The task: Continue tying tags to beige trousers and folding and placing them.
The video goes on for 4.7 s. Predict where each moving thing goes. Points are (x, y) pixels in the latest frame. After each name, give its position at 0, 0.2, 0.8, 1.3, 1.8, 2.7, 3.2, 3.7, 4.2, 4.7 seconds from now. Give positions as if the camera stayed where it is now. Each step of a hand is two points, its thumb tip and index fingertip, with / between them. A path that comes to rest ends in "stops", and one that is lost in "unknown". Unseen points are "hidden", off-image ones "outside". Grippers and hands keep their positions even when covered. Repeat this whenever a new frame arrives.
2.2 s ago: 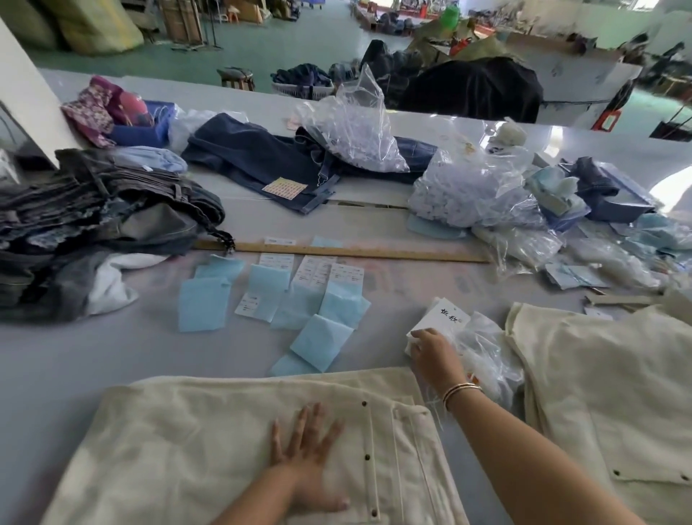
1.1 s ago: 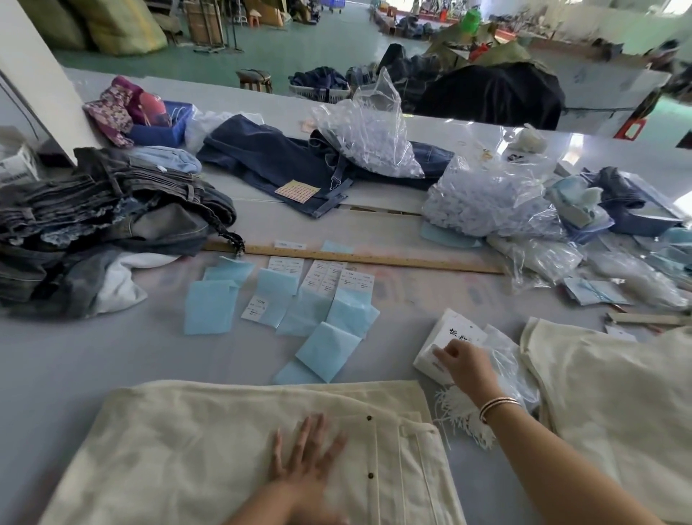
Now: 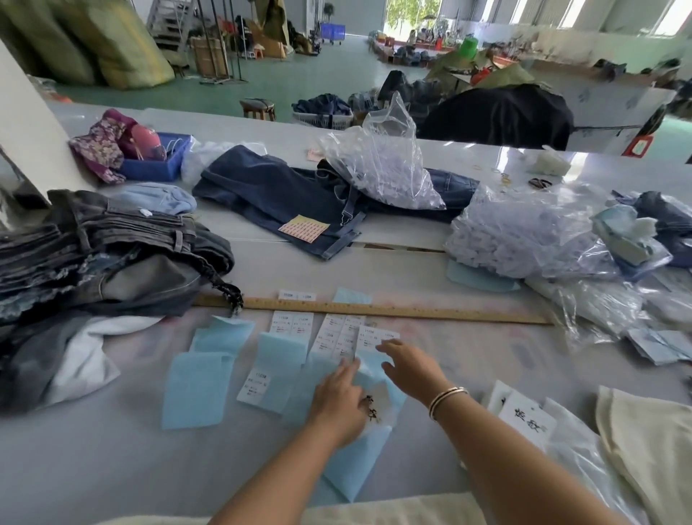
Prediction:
white hang tag: (365, 409) (367, 417) (364, 419) (364, 418) (360, 420) (360, 420) (345, 423) outside outside outside
small white sticker label: (369, 339) (369, 339) (367, 339) (366, 342) (370, 340) (386, 325) (454, 408) outside outside outside
bundle of white tag strings in a clear bag: (584, 465) (584, 465) (584, 465) (584, 465) (584, 465) (584, 465) (584, 465) (584, 465) (584, 465) (551, 497)
left hand: (365, 396)/(360, 396) (360, 399)/(359, 372) (359, 402)/(360, 365) (359, 402)/(358, 383) (360, 403)/(361, 399) (356, 405)/(359, 383) (339, 393)/(356, 386) outside outside outside
right hand: (384, 359)/(374, 342) (373, 354)/(366, 331) (363, 352)/(363, 343) (366, 352)/(363, 333) (363, 360)/(371, 327) (390, 318)/(387, 325) (462, 428)/(453, 421) outside outside outside

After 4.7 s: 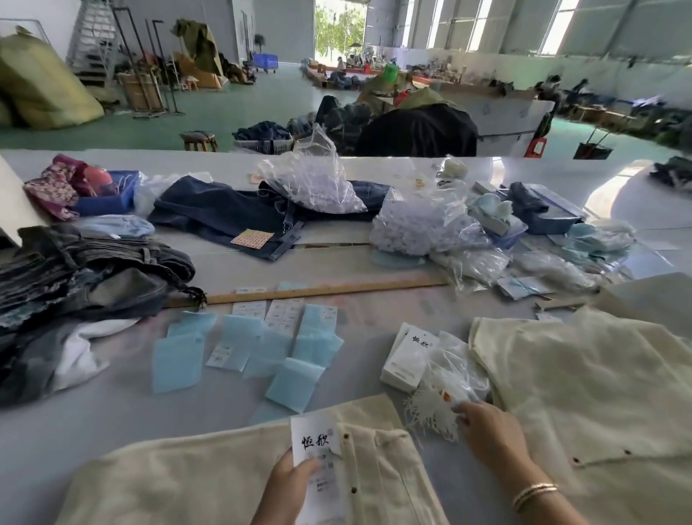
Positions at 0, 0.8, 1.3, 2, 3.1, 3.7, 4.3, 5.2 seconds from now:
white hang tag: (320, 468) (430, 431) (446, 405) hidden (301, 497) outside outside outside
small white sticker label: (322, 472) hidden hidden hidden (301, 499) outside outside hidden
white tag string: hidden hidden hidden hidden (320, 457) (326, 515) outside hidden
left hand: (320, 465)/(328, 453) (423, 428)/(421, 430) (429, 400)/(433, 394) (414, 402)/(419, 395) (306, 446)/(327, 443) (307, 474)/(316, 470) (318, 480)/(307, 494) outside/(338, 506)
right hand: (458, 413)/(447, 404) (449, 376)/(460, 391) (453, 354)/(459, 368) (444, 356)/(448, 364) (320, 455)/(313, 464) (335, 471)/(327, 491) (333, 481)/(316, 504) (350, 462)/(331, 475)

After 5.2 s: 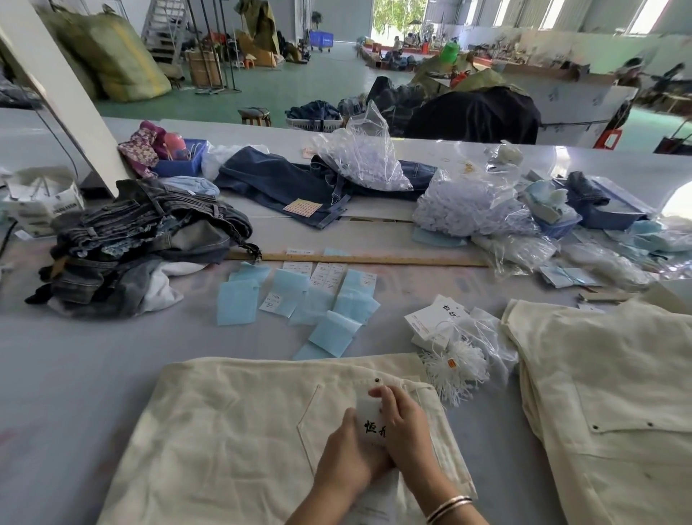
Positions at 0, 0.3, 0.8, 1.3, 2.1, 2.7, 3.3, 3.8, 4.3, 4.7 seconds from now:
white hang tag: (374, 455) (410, 472) (430, 491) (417, 462) (405, 458) (404, 459) (403, 457) (401, 448) (397, 443) (392, 427)
small white sticker label: hidden hidden (432, 505) (419, 461) (407, 456) (406, 458) (405, 457) (402, 446) (398, 438) hidden
white tag string: hidden hidden hidden (414, 402) (411, 400) (413, 400) (411, 395) (409, 382) (411, 381) (408, 369)
left hand: (399, 448)/(369, 424) (423, 450)/(415, 433) (420, 424)/(451, 456) (406, 396)/(412, 405) (415, 383)/(411, 383) (416, 384)/(408, 386) (413, 387)/(411, 387) (408, 377)/(408, 383) (414, 375)/(412, 381) (409, 369)/(411, 372)
right hand: (382, 389)/(366, 395) (406, 401)/(392, 409) (432, 406)/(413, 413) (423, 396)/(429, 386) (417, 399)/(416, 402) (421, 402)/(430, 399) (414, 394)/(423, 393) (415, 381)/(424, 373) (413, 384)/(421, 366) (415, 371)/(411, 366)

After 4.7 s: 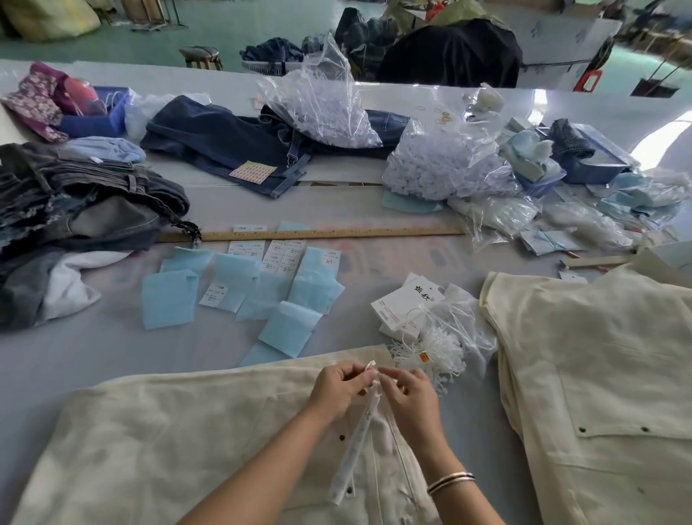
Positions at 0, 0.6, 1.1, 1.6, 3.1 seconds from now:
white hang tag: (355, 446) (320, 432) (324, 431) (327, 440) hidden
white tag string: (373, 373) (348, 371) (342, 388) (338, 397) (338, 391)
left hand: (374, 374)/(376, 377) (336, 354)/(355, 361) (336, 372)/(360, 380) (331, 388)/(332, 385) (339, 388)/(342, 384)
right hand: (381, 375)/(377, 369) (369, 375)/(367, 382) (342, 379)/(338, 378) (342, 388)/(341, 393) (337, 390)/(337, 397)

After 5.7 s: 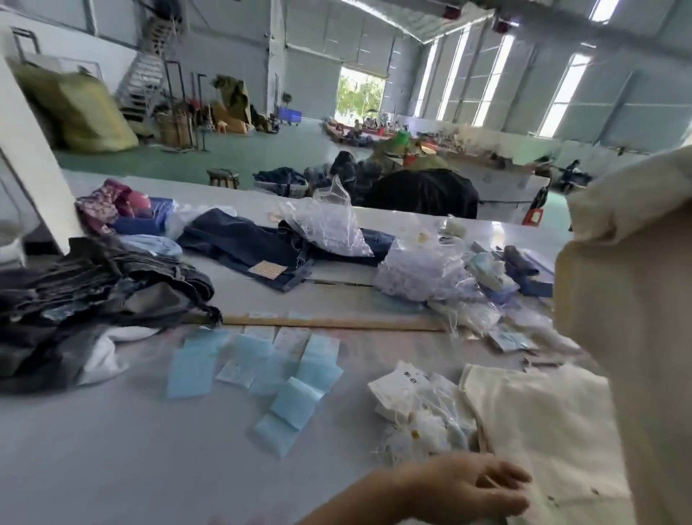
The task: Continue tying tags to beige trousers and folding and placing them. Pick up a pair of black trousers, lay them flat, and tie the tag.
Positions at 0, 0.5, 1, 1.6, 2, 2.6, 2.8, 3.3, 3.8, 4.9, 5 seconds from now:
black denim trousers: (108, 279) (108, 279) (108, 279) hidden hidden hidden (312, 479) (326, 468) (315, 484) (259, 478) (259, 480)
left hand: (503, 477)/(507, 460) (282, 430)/(287, 429) unknown

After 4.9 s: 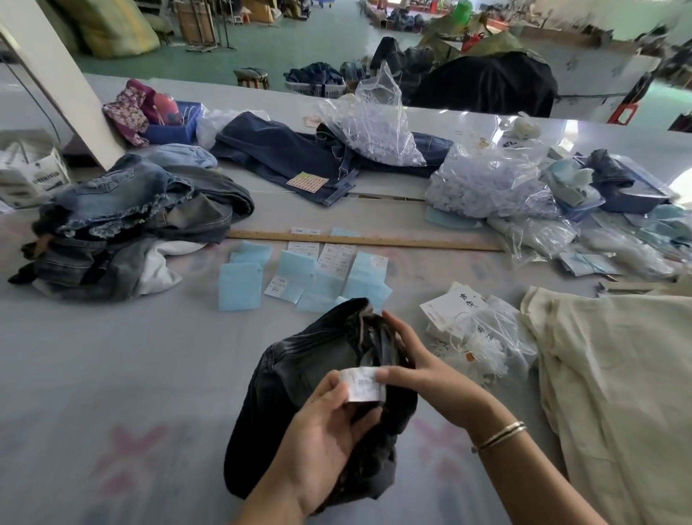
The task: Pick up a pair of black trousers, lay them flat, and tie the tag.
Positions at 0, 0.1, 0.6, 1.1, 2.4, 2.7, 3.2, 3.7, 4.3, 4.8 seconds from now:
black denim trousers: (319, 401) (319, 403) (325, 416) (331, 422) (349, 411) (349, 412) (350, 409) stops
white hang tag: hidden hidden hidden hidden (452, 301) (452, 300) (452, 302) (452, 304) (373, 277) (280, 330)
left hand: (354, 386)/(360, 377) (351, 386)/(346, 376) (360, 413)/(352, 406) (380, 423)/(375, 413) (373, 415)/(369, 386) (372, 415)/(369, 389) (371, 416)/(369, 392) (372, 416)/(369, 395) (340, 302)/(361, 318) (271, 323)/(275, 326)
right hand: (370, 370)/(375, 313) (375, 373)/(377, 319) (389, 373)/(371, 333) (391, 363)/(368, 332) (433, 317)/(435, 311) (436, 319)/(441, 321) (446, 321)/(446, 325) (439, 319)/(450, 327) (382, 320)/(386, 318) (291, 294)/(284, 286)

